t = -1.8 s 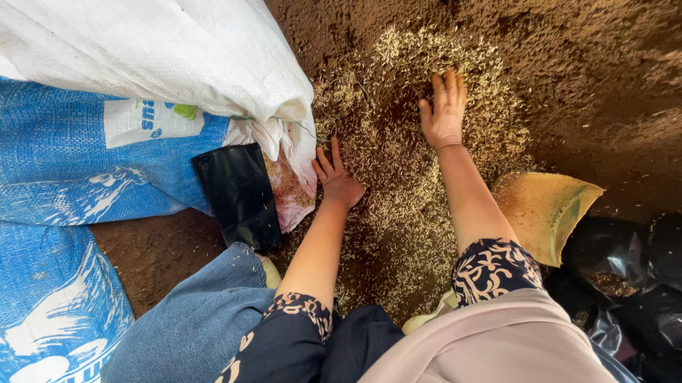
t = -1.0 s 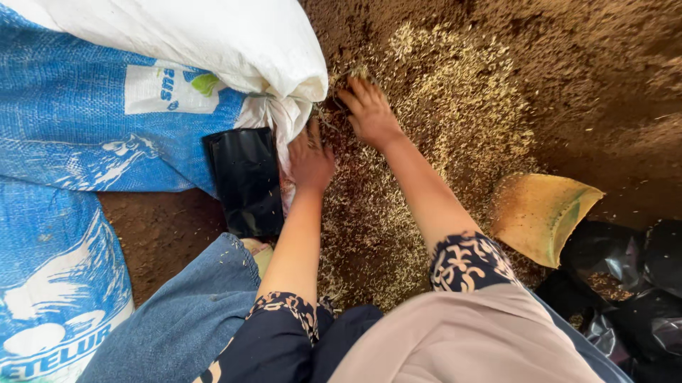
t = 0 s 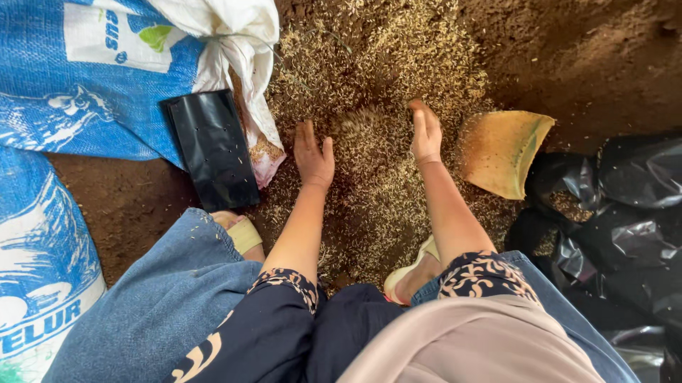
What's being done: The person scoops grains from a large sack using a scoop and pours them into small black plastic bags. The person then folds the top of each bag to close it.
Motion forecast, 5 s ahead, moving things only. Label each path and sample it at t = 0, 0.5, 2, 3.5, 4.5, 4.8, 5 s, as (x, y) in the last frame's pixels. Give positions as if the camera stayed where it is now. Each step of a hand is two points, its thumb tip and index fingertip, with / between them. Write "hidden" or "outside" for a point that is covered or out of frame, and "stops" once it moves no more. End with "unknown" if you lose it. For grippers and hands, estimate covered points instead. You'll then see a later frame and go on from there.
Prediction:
left hand: (330, 133)/(307, 114) (320, 142)/(302, 124) (217, 121)/(203, 76) (270, 126)/(264, 104) (247, 111)/(233, 95) (253, 105)/(249, 91) (267, 106)/(266, 96)
right hand: (418, 110)/(411, 101) (385, 123)/(388, 114) (242, 55)/(239, 37) (326, 118)/(335, 95) (253, 119)/(249, 101) (274, 141)/(267, 126) (297, 127)/(298, 110)

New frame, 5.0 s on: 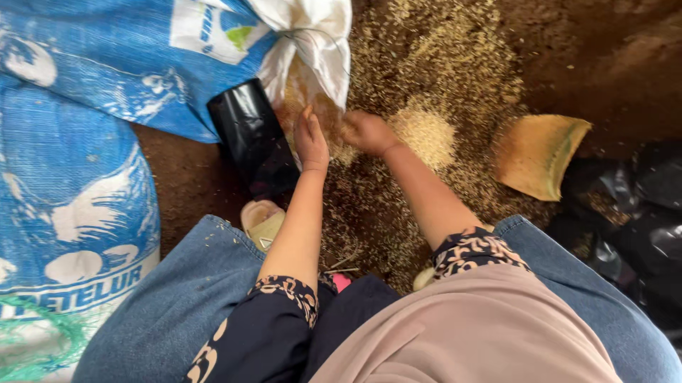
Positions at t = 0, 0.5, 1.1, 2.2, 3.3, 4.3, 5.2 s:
left hand: (313, 115)/(310, 105) (392, 154)/(362, 135) (391, 125)/(367, 105) (391, 126)/(373, 100) (391, 124)/(372, 99) (383, 142)/(358, 131) (384, 119)/(361, 103)
right hand: (340, 136)/(341, 119) (468, 162)/(486, 161) (487, 104)/(523, 89) (469, 47)/(478, 28) (420, 68)/(414, 77) (476, 135)/(481, 126) (495, 109)/(486, 98)

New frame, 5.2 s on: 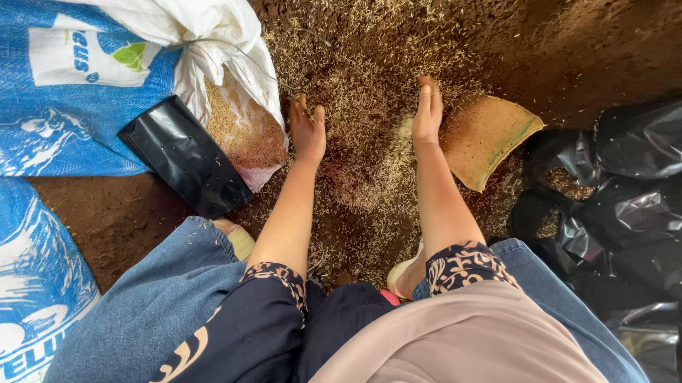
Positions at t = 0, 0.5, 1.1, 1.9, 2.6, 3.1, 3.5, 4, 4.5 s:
left hand: (322, 107)/(301, 93) (344, 97)/(341, 82) (330, 130)/(308, 119) (331, 141)/(315, 144) (344, 126)/(332, 120) (347, 128)/(332, 114) (342, 108)/(326, 93) (340, 103)/(324, 88) (328, 99)/(326, 86)
right hand: (429, 84)/(424, 74) (378, 87)/(377, 77) (417, 119)/(418, 110) (408, 129)/(419, 138) (393, 120)/(400, 116) (398, 122)/(398, 118) (467, 53)/(488, 19) (421, 78)/(422, 56) (396, 85)/(389, 78)

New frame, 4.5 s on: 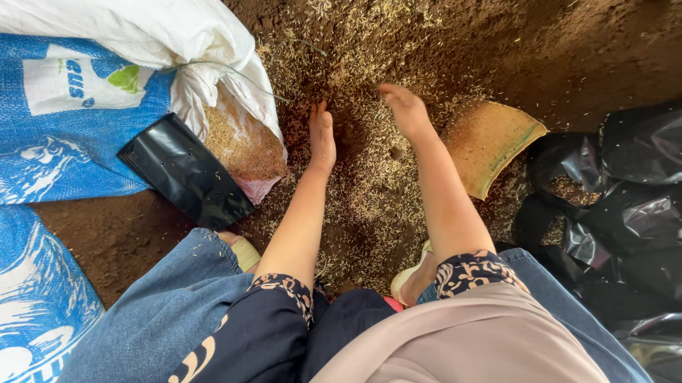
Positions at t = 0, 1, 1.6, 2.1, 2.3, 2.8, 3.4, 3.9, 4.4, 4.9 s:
stack of flat black plastic bags: (185, 171) (185, 171) (185, 171) (185, 171) (185, 171) (185, 171) (220, 191) (233, 232) (254, 225) (386, 186)
left hand: (324, 113)/(322, 99) (342, 98)/(318, 82) (370, 180)/(352, 139) (345, 144)/(335, 110) (353, 172)/(346, 135) (317, 161)/(303, 143) (214, 192)/(197, 197) (227, 204)/(213, 206) (230, 193)/(209, 195) (360, 161)/(360, 119)
right hand: (391, 97)/(384, 90) (340, 76)/(358, 49) (363, 172)/(362, 138) (370, 135)/(360, 100) (365, 156)/(362, 116) (396, 165)/(403, 152) (380, 178)/(376, 173) (273, 283)/(264, 236) (292, 218)/(287, 202) (382, 179)/(384, 147)

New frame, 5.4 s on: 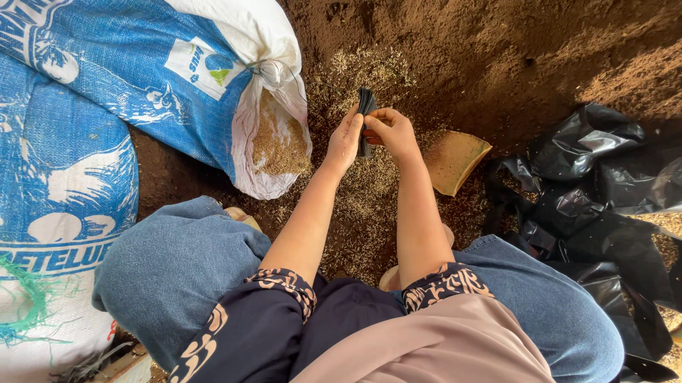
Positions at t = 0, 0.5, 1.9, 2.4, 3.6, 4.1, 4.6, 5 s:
stack of flat black plastic bags: (364, 120) (352, 119) (343, 121) (351, 117) (207, 152) (215, 161) stops
small black plastic bag: hidden hidden hidden hidden (396, 132) (386, 116) (376, 136) (375, 130)
left hand: (360, 116)/(362, 102) (348, 114)/(353, 115) (335, 112)/(336, 109) (355, 115)/(345, 118) (192, 169)/(187, 173) (298, 140)/(300, 126) (362, 112)/(360, 116) (373, 107)/(376, 110)
right hand: (367, 117)/(367, 118) (360, 121)/(365, 112) (374, 114)/(372, 118) (375, 110)/(374, 113) (437, 112)/(438, 106) (392, 112)/(391, 111) (371, 116)/(372, 110) (383, 114)/(380, 109)

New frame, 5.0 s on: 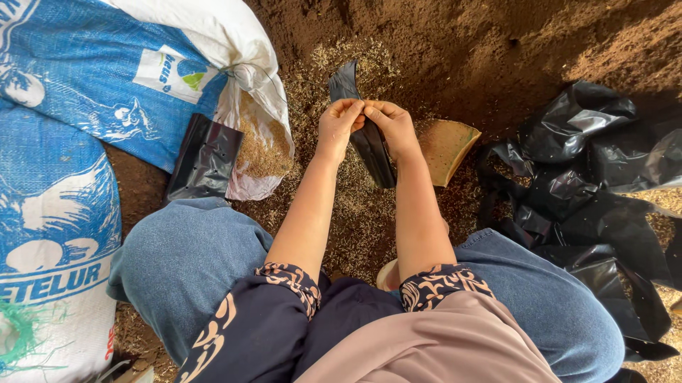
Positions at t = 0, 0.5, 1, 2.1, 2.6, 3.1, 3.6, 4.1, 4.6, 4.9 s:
small black plastic bag: (361, 126) (369, 129) (395, 113) (361, 104) (368, 123) (369, 124) (364, 121) (358, 120) (358, 121) (357, 142)
small black plastic bag: hidden hidden (355, 113) (209, 158) stops
left hand: (358, 103)/(361, 106) (370, 110)/(370, 115) (341, 110)/(345, 111) (354, 125)/(351, 109) (357, 108)/(359, 100) (361, 113)/(361, 107) (356, 108)/(358, 111) (352, 108)/(355, 108) (345, 107)/(347, 112) (326, 101)/(332, 105)
right hand: (369, 109)/(365, 104) (380, 109)/(378, 106) (406, 107)/(406, 115) (376, 107)/(374, 110) (366, 105)/(364, 102) (370, 103)/(369, 102) (367, 102)/(365, 105) (357, 110)/(358, 104) (363, 110)/(361, 107) (383, 110)/(383, 108)

